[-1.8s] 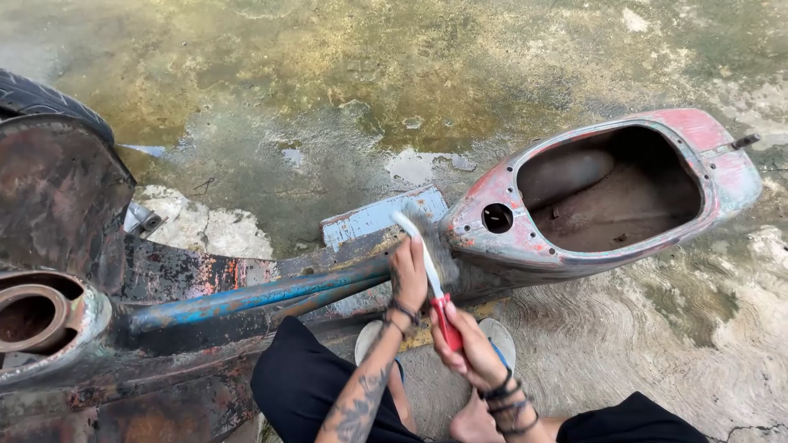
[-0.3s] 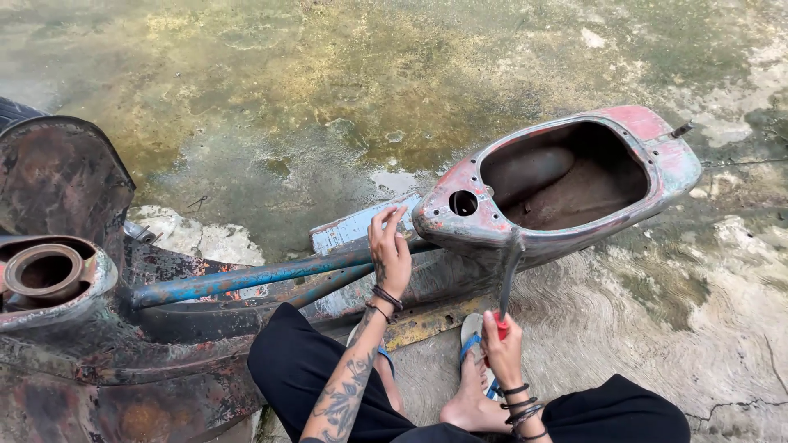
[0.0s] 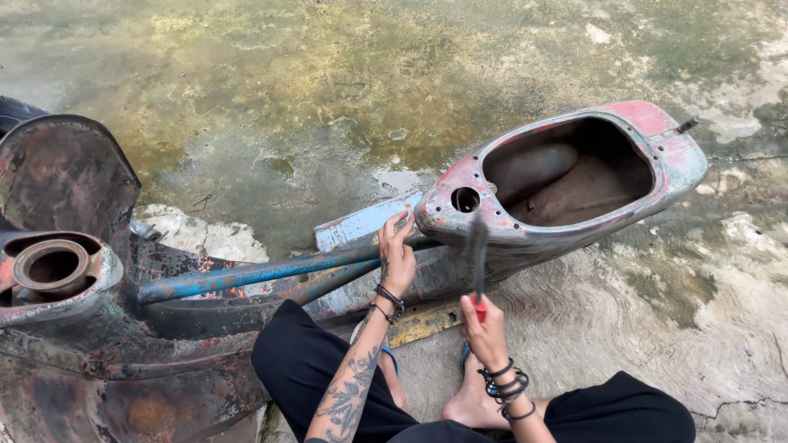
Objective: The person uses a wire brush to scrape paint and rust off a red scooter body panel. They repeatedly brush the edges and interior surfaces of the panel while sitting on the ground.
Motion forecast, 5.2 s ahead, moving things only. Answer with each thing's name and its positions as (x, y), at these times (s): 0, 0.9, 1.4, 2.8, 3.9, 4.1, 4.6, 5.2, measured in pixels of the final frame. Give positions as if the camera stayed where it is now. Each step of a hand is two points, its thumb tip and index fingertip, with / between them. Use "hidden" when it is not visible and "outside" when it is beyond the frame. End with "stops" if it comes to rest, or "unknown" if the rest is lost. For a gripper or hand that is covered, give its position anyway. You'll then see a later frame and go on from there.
wire brush with red handle: (478, 271) (439, 260) (512, 295) (507, 306) (516, 295) (526, 253) (505, 296) (511, 254)
left hand: (400, 248)/(414, 215) (398, 253)/(381, 248) (399, 252)/(382, 249) (417, 216)/(415, 204) (436, 223)/(426, 200) (435, 229)/(425, 201) stops
right hand: (464, 301)/(465, 316) (444, 279)/(442, 290) (513, 312)/(498, 333) (505, 325)/(501, 326) (511, 320)/(505, 326) (518, 279)/(507, 281) (498, 318)/(496, 315) (497, 279)/(498, 277)

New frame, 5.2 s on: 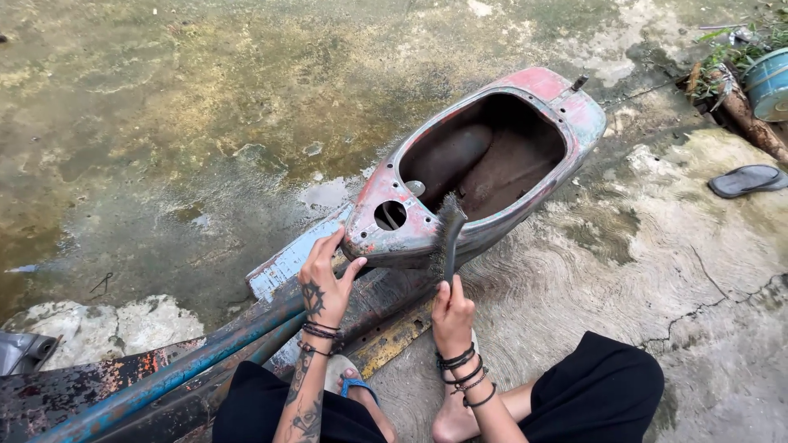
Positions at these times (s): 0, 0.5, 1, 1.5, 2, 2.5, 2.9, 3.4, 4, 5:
wire brush with red handle: (449, 255) (456, 252) (490, 285) (473, 280) (481, 276) (447, 294) (414, 291) (488, 292) (440, 304) (460, 286)
left hand: (364, 255)/(344, 228) (354, 263)/(340, 228) (344, 249)/(334, 227) (391, 258)/(387, 274) (421, 289)/(423, 292) (401, 272)/(403, 282) (373, 237)/(373, 241) (397, 232)/(397, 242) (343, 247)/(345, 246) (365, 257)/(339, 230)
right hand: (443, 286)/(443, 281) (451, 283)/(451, 282) (489, 307)/(491, 309) (485, 294)/(502, 285) (488, 283)/(502, 275) (458, 311)/(463, 314) (421, 315)/(420, 329) (473, 310)/(462, 309) (431, 321)/(423, 323) (457, 312)/(456, 320)

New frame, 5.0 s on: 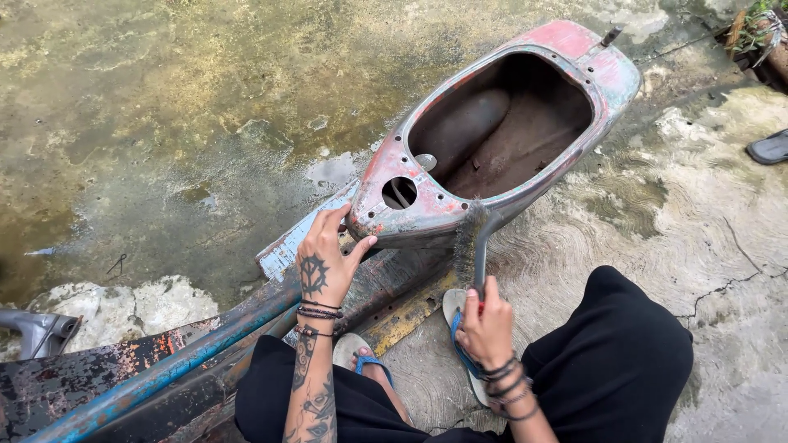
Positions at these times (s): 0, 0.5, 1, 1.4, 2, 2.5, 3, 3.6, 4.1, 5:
wire brush with red handle: (477, 261) (480, 225) (414, 140) (448, 177) (447, 165) (427, 136) (411, 128) (428, 162) (389, 122) (392, 137)
left hand: (377, 233)/(349, 205) (377, 232)/(351, 204) (374, 233)/(350, 205) (375, 232)/(349, 204) (374, 233)/(344, 200) (375, 232)/(346, 200) (383, 227)/(346, 203) (380, 231)/(349, 204) (373, 230)/(353, 208) (362, 248)/(337, 200)
right hand: (473, 288)/(471, 296) (506, 259)/(487, 222) (445, 175)/(424, 147) (483, 210)/(463, 184) (472, 190)/(459, 168) (441, 158)/(431, 133) (439, 155)/(422, 131) (461, 184)/(442, 160) (411, 138)/(397, 117) (426, 170)/(403, 138)

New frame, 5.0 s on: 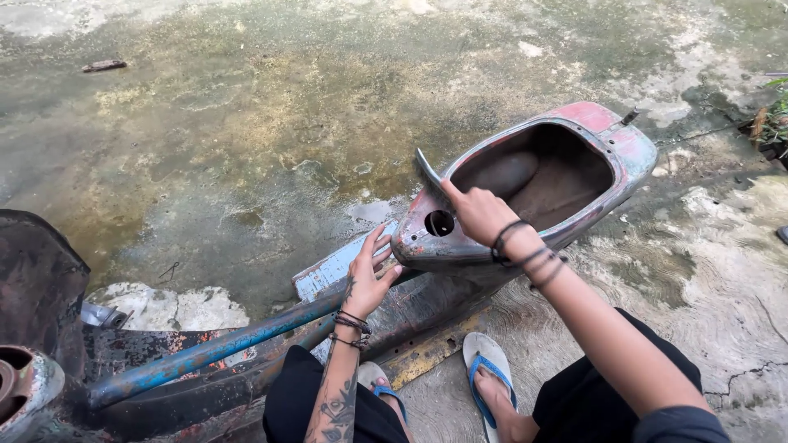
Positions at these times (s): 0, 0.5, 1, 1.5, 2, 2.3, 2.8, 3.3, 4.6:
wire brush with red handle: (436, 181) (427, 170) (430, 164) (401, 209) (395, 192) (401, 185) (412, 196) (407, 211) (411, 198)
left hand: (400, 270)/(384, 227) (407, 261)/(385, 227) (407, 258)/(388, 229) (413, 223)/(401, 225) (388, 170)/(384, 171) (400, 182)/(394, 182) (438, 179)/(433, 170) (419, 199)/(415, 199) (428, 180)/(420, 177)
right hand: (462, 211)/(445, 183) (445, 191)/(434, 172) (451, 190)/(439, 168) (437, 249)/(416, 214) (427, 287)/(428, 215) (498, 243)/(497, 216) (480, 245)/(485, 235) (476, 266)/(487, 236) (475, 263)/(488, 242)

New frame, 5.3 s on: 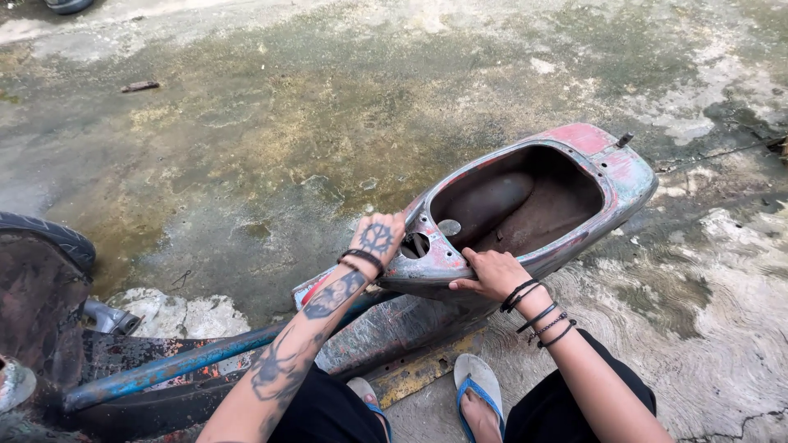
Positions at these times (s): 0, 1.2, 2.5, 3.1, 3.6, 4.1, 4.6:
wire brush with red handle: (369, 250) (399, 224) (409, 202) (415, 229) (436, 264) (448, 260) (425, 294)
left hand: (399, 227)/(396, 229) (411, 209)/(402, 206) (435, 193)/(430, 188) (438, 222)/(427, 215) (451, 257)/(446, 258) (466, 252)/(459, 252) (417, 266)/(416, 293)
right hand: (451, 286)/(469, 264) (452, 288)/(469, 266) (447, 292)/(464, 270) (477, 284)/(486, 258) (481, 282)/(489, 255) (515, 261)/(522, 238) (458, 287)/(470, 273)

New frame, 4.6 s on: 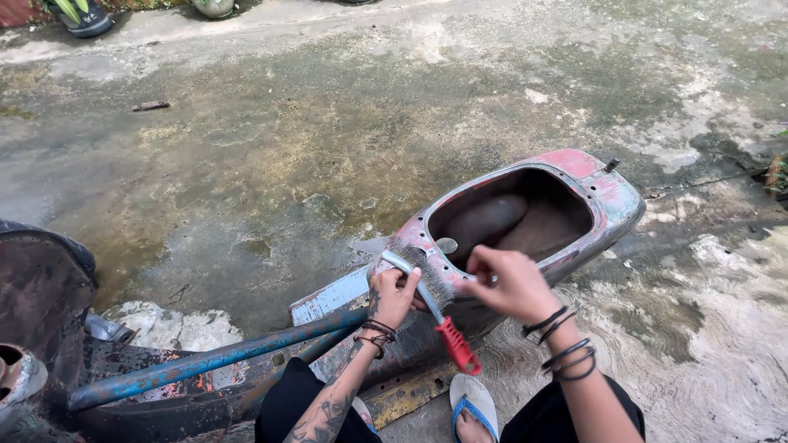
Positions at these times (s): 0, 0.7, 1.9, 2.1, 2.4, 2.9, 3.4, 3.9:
wire brush with red handle: (427, 299) (474, 250) (456, 266) (442, 234) (434, 222) (494, 268) (422, 265) (476, 268)
left hand: (421, 272)/(418, 298) (386, 249)/(391, 251) (370, 250)/(376, 249) (370, 253)/(376, 251) (374, 257)/(380, 256) (363, 253)/(369, 252) (343, 245)/(353, 246) (351, 245)/(361, 249)
right hand: (460, 289)/(472, 277) (480, 265)/(482, 254) (468, 287)/(459, 263) (451, 249)/(444, 228) (439, 234)/(433, 212) (510, 284)/(511, 269) (420, 265)/(423, 259) (484, 273)/(487, 267)

